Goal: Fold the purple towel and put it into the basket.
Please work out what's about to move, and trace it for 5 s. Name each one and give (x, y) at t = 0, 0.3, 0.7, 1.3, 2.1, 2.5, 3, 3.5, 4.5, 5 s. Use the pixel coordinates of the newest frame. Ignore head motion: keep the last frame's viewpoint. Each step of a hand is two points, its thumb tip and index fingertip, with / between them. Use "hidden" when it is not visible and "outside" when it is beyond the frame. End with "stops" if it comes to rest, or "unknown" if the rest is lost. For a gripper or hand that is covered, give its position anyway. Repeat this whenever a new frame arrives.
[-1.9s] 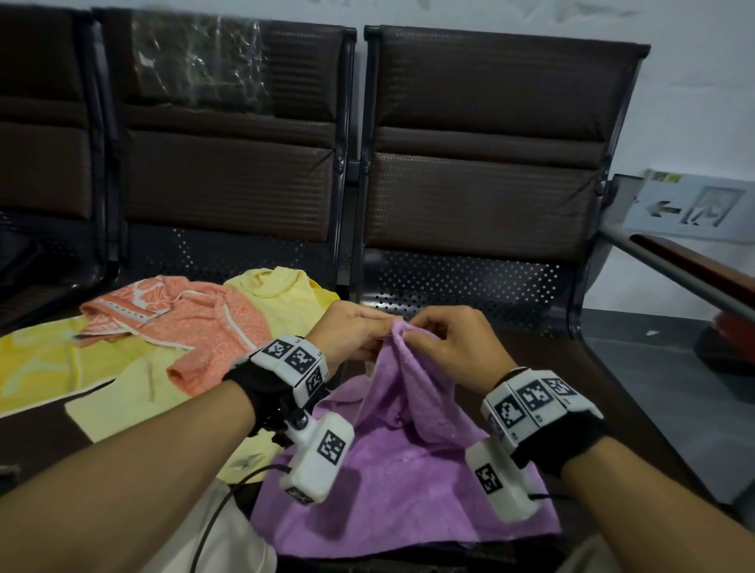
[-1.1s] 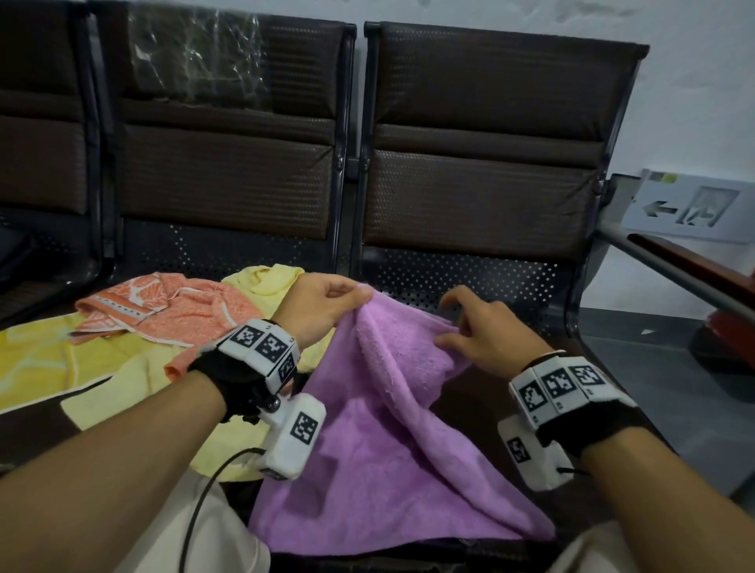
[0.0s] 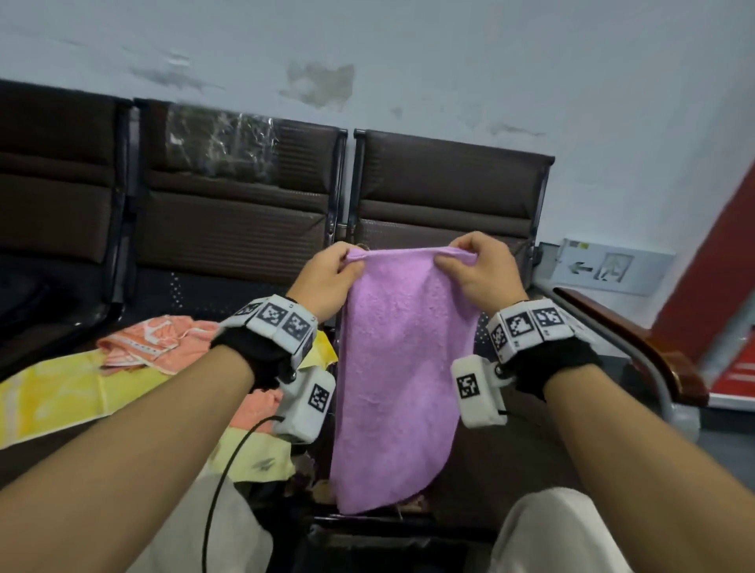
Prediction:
purple towel: (399, 369) (404, 314) (414, 491) (407, 436) (403, 443) (412, 430) (408, 428) (397, 418) outside outside
left hand: (362, 261)/(368, 259) (371, 240)/(377, 241) (364, 415)/(373, 408) (376, 386)/(376, 385) (378, 480)/(382, 462) (378, 418)/(376, 419) (372, 418)/(369, 412) (414, 437)/(439, 388) (715, 558)/(717, 532) outside
right hand: (434, 256)/(447, 255) (443, 253)/(454, 254) (440, 435)/(449, 429) (432, 400)/(431, 397) (438, 459)/(429, 457) (435, 446)/(429, 426) (436, 429)/(460, 431) (419, 395)/(416, 376) outside outside

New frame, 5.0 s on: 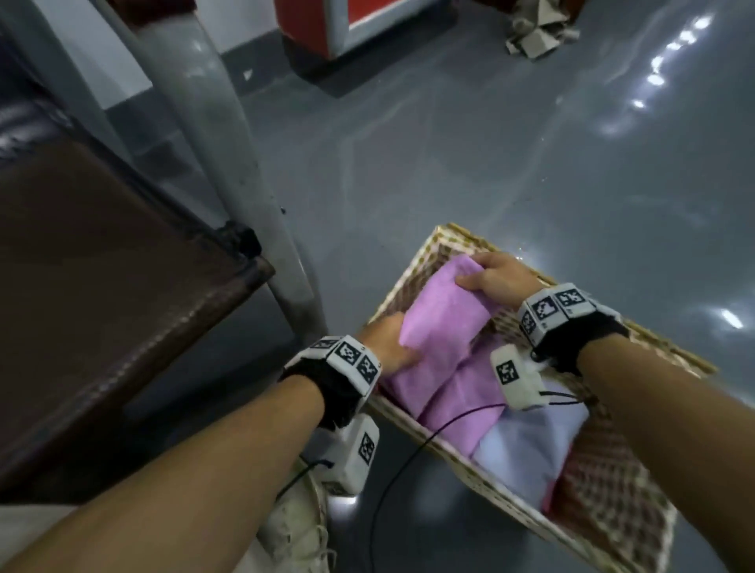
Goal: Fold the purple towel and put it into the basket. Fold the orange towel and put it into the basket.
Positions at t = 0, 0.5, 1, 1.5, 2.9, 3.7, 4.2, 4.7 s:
purple towel: (439, 331) (416, 340) outside hidden hidden hidden hidden hidden
left hand: (419, 352)/(410, 327) (384, 350)/(391, 335) outside outside unknown
right hand: (457, 279)/(453, 274) (432, 292)/(431, 281) outside outside unknown

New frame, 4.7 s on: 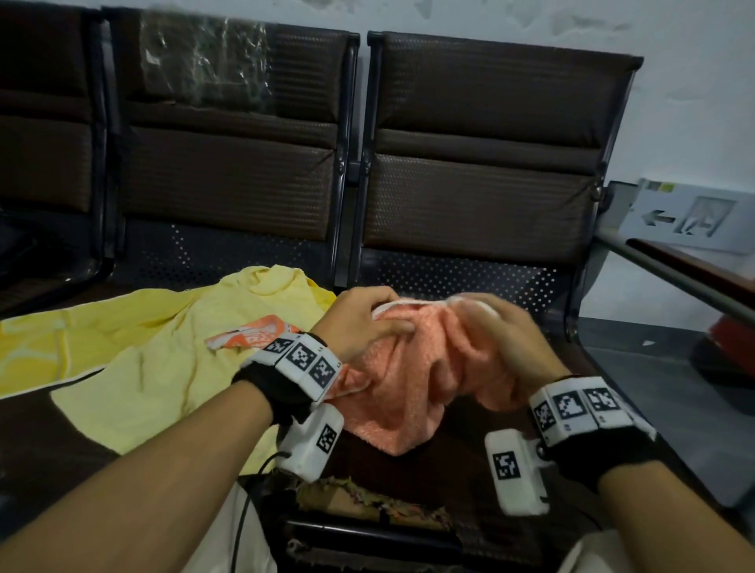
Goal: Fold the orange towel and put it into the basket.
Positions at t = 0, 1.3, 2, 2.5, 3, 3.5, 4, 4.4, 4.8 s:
orange towel with white trim: (410, 369) (404, 383) (428, 378) (415, 384) (421, 381) (424, 393) (420, 393) (415, 400) (414, 409)
left hand: (416, 323)/(408, 317) (402, 294)/(401, 276) (423, 380)/(416, 362) (409, 290)/(401, 312) (395, 336)/(389, 336) (409, 297)/(402, 308) (390, 288)/(389, 288) (395, 314)/(396, 317) (416, 321)/(422, 330)
right hand: (459, 304)/(452, 301) (420, 315)/(419, 332) (472, 281)/(464, 310) (469, 305)/(498, 254) (485, 279)/(475, 299) (467, 348)/(454, 339) (452, 352)/(439, 324) (437, 331)/(435, 330) (429, 323)/(431, 331)

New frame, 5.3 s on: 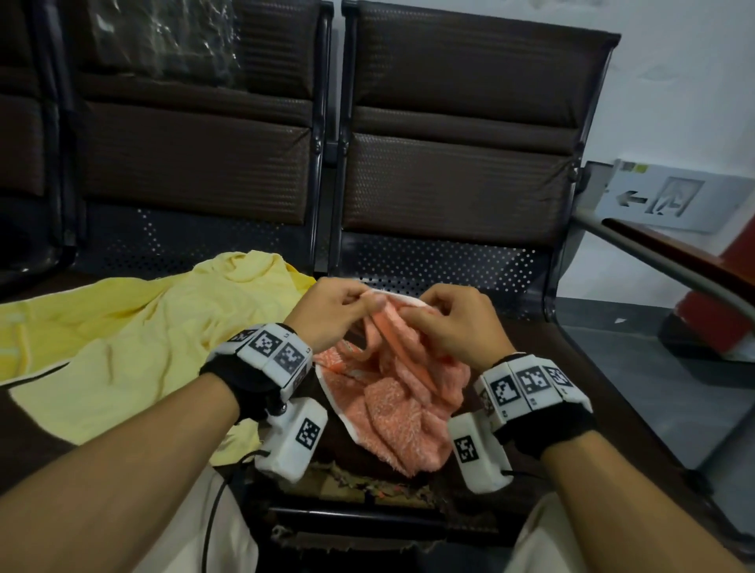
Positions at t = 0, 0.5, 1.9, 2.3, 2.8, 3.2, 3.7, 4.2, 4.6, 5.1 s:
orange towel with white trim: (395, 384) (367, 361) (369, 383) (389, 379) (380, 382) (379, 396) (380, 419) (368, 418) (358, 422) (358, 436)
left hand: (381, 298)/(382, 311) (280, 256)/(298, 252) (277, 279)/(284, 285) (329, 240)/(342, 248) (259, 205)/(271, 203) (291, 268)/(299, 267) (295, 281)/(300, 298) (308, 274)/(315, 273) (321, 278)/(340, 276) (365, 307)/(369, 299)
right hand: (403, 309)/(415, 317) (434, 371)/(448, 381) (482, 366)/(477, 365) (527, 286)/(518, 276) (566, 244)/(562, 239) (509, 287)/(504, 286) (502, 297)/(492, 295) (469, 301)/(457, 301) (419, 326)/(404, 321) (370, 320)/(373, 320)

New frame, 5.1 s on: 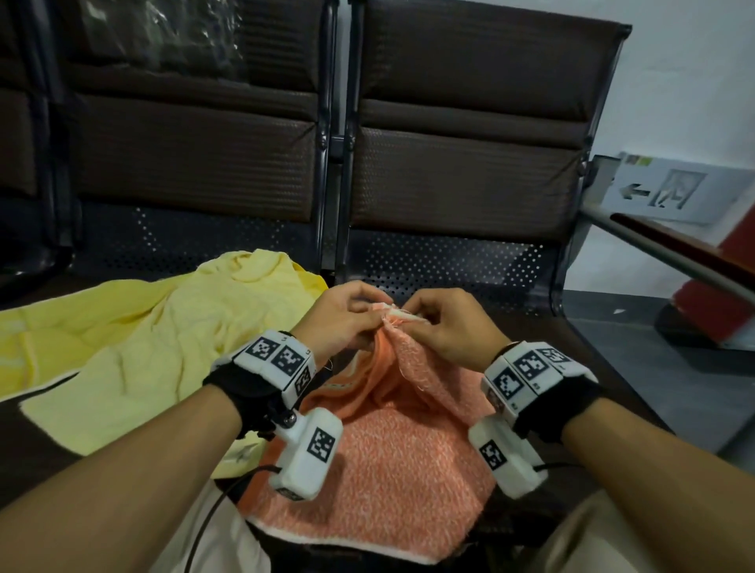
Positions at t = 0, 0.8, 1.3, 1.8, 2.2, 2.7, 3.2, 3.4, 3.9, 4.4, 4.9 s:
orange towel with white trim: (387, 443) (380, 431) (396, 421) (461, 295) (465, 317) (439, 368) (431, 309) (447, 217) (471, 472) (448, 417) (433, 423)
left hand: (389, 311)/(392, 303) (340, 298)/(362, 279) (348, 268)/(354, 272) (333, 95)/(348, 105) (368, 139)/(378, 158) (377, 164)/(391, 173) (381, 132)/(391, 131) (387, 52)/(408, 55) (397, 395)/(423, 397) (392, 342)/(398, 337) (378, 361)/(379, 355)
right hand: (394, 324)/(397, 324) (427, 337)/(433, 309) (464, 287)/(460, 284) (553, 52)/(576, 85) (528, 129)/(563, 163) (530, 207)/(534, 201) (516, 162)/(507, 164) (547, 120)/(534, 108) (574, 467)/(543, 467) (489, 379)/(491, 362) (468, 391)/(469, 365)

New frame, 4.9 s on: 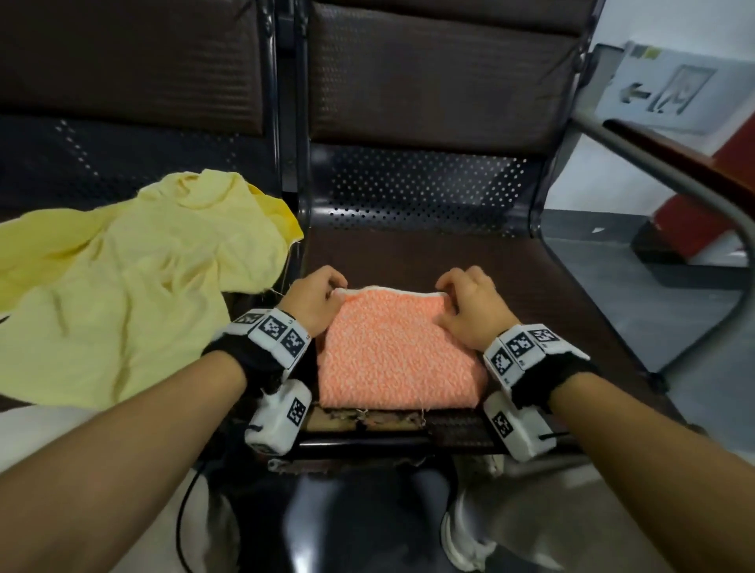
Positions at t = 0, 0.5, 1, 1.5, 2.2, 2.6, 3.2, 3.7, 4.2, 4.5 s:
orange towel with white trim: (399, 350) (392, 354) (389, 341) (377, 317) (410, 318) outside outside outside outside outside
left hand: (342, 292)/(344, 285) (395, 395)/(388, 344) (355, 319)/(353, 313) (343, 288)/(334, 296) (426, 328)/(421, 287) (649, 311)/(592, 269) outside outside (754, 487)/outside (599, 294)/(607, 303)
right hand: (435, 318)/(437, 292) (431, 399)/(405, 347) (414, 325)/(415, 319) (405, 294)/(440, 313) (437, 226)/(456, 212) outside/(740, 216) outside outside outside (624, 336)/(609, 325)

